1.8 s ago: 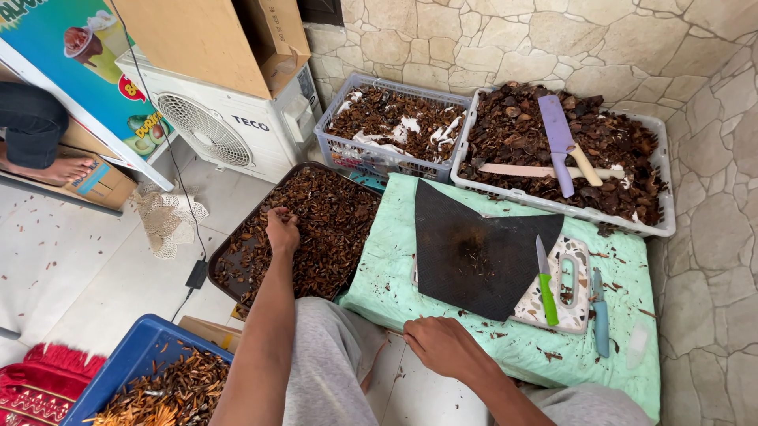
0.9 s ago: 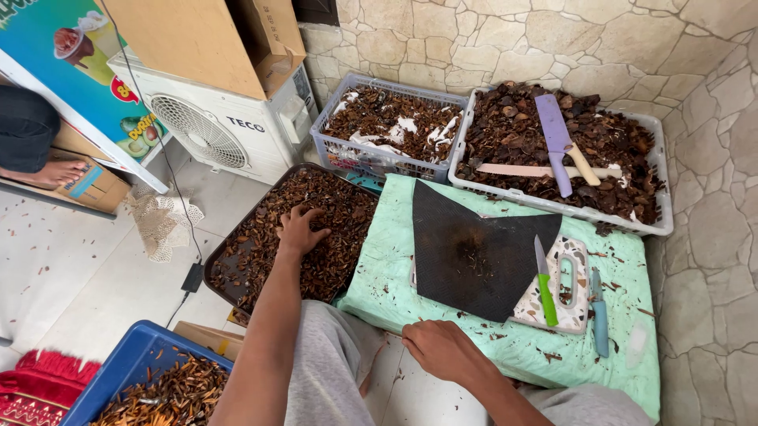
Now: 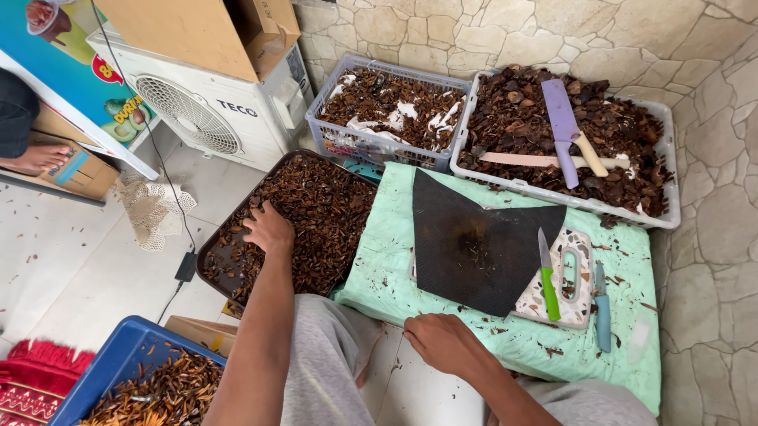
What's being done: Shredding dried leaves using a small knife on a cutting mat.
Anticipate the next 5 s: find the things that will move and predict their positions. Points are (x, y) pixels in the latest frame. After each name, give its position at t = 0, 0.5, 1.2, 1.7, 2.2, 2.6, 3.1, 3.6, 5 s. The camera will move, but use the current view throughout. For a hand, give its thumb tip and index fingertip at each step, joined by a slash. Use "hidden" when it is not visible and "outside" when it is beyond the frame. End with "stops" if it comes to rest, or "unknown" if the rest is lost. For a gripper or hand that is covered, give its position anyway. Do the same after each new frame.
left hand: (276, 221)/(269, 209) (334, 220)/(336, 205) (300, 223)/(307, 213) (290, 224)/(287, 209) (276, 212)/(282, 212) (285, 208)/(284, 209) (301, 237)/(302, 224) (286, 225)/(272, 217) (316, 254)/(306, 228)

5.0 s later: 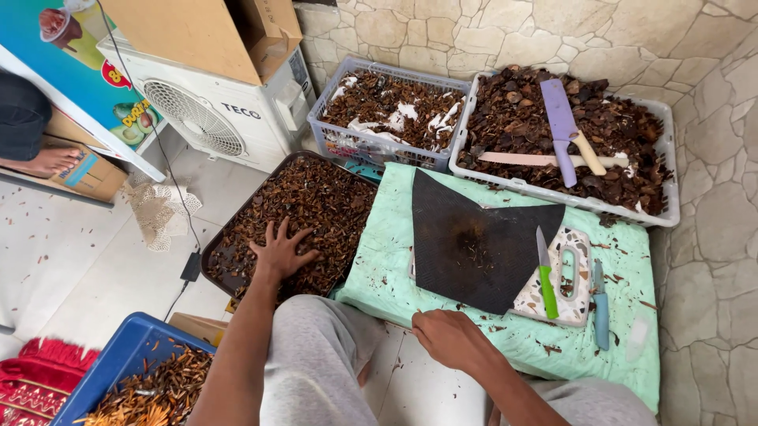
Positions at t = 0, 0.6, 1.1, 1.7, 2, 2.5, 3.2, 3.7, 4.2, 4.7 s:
left hand: (319, 253)/(309, 227) (270, 235)/(261, 219) (252, 219)/(240, 219) (252, 214)/(252, 224) (315, 251)/(308, 242) (313, 215)/(299, 216) (281, 202)/(287, 221) (280, 188)/(289, 183) (290, 196)/(284, 194) (320, 198)/(316, 193)

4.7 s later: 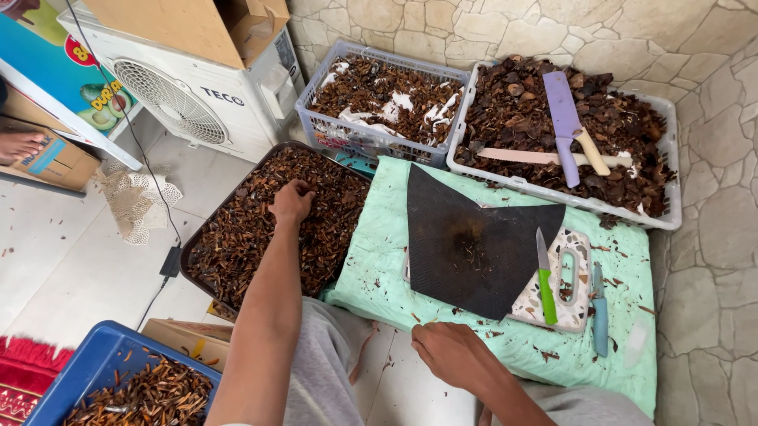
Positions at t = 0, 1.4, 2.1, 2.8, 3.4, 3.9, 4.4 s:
left hand: (311, 196)/(307, 190) (286, 200)/(283, 184) (323, 211)/(315, 189) (322, 219)/(301, 209) (272, 197)/(265, 186) (269, 195)/(255, 184) (269, 191)/(267, 189)

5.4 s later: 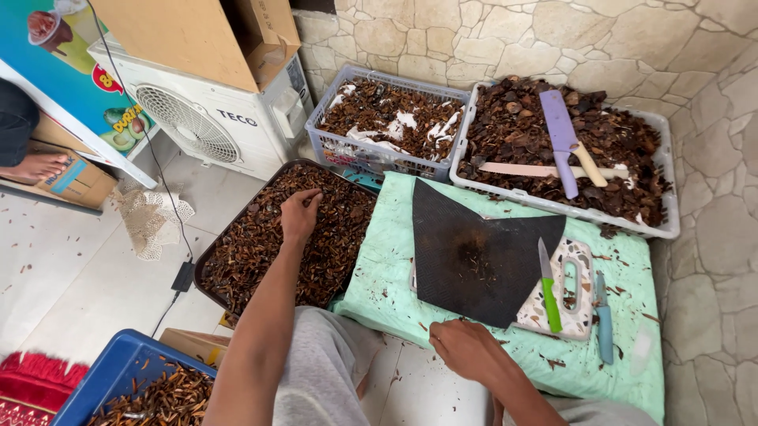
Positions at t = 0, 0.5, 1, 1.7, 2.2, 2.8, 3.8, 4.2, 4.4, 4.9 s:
small green-handled knife: (548, 284) (553, 278) (549, 284) (525, 288) (488, 297) (499, 300) (488, 295) stops
small brown dried leaf piece: (320, 193) (451, 259) (455, 234) (467, 258) (464, 257) (474, 262) stops
left hand: (320, 195)/(317, 189) (456, 262)/(453, 255) (459, 255)/(466, 247) (466, 284)/(474, 263) (466, 280)/(470, 261) (474, 265)/(472, 263) (467, 286)/(473, 259) stops
right hand: (436, 337)/(445, 346) (535, 307)/(543, 310) (547, 310)/(563, 308) (525, 302)/(530, 304) (489, 311)/(494, 310) (501, 313)/(506, 309) (491, 308)/(496, 305) (489, 308)/(495, 304) (486, 307)/(494, 304) (479, 307)/(490, 300)

